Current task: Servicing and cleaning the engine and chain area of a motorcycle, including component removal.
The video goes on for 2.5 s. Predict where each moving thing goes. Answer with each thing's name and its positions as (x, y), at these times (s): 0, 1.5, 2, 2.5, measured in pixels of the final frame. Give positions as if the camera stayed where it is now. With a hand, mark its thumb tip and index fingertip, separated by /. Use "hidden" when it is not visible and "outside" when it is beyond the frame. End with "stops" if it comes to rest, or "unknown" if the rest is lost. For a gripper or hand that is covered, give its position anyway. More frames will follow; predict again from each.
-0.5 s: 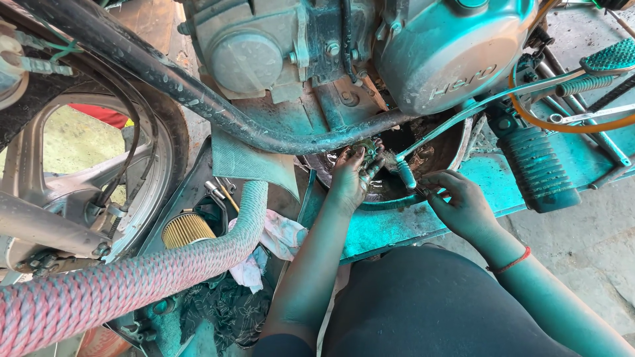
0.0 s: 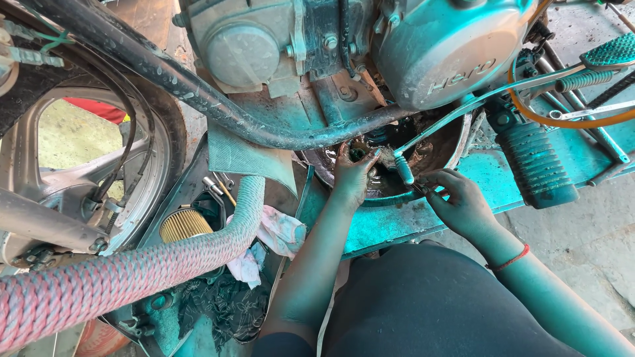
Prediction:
left hand: (377, 152)/(365, 140) (368, 149)/(362, 145) (361, 142)/(373, 140) (369, 166)/(356, 133)
right hand: (426, 192)/(422, 178) (483, 208)/(479, 202) (471, 210)/(467, 203) (476, 207)/(472, 200)

